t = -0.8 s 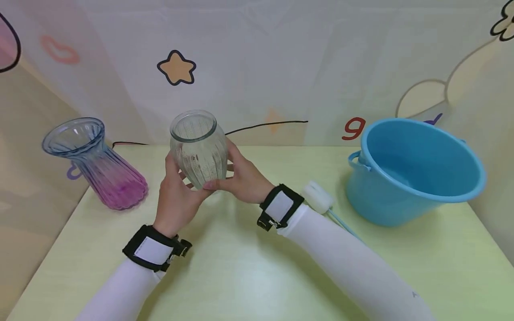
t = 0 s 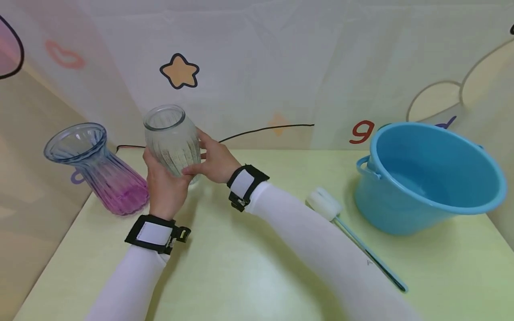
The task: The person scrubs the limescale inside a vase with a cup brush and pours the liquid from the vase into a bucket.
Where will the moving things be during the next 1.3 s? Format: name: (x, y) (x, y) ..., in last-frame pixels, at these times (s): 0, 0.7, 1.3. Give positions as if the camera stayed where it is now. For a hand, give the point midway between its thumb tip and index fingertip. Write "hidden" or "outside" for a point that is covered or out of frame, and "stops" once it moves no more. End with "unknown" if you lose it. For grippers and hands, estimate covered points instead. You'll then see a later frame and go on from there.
clear ribbed glass vase: (173, 143) (163, 145) (161, 146)
left hand: (183, 155) (173, 159) (172, 164)

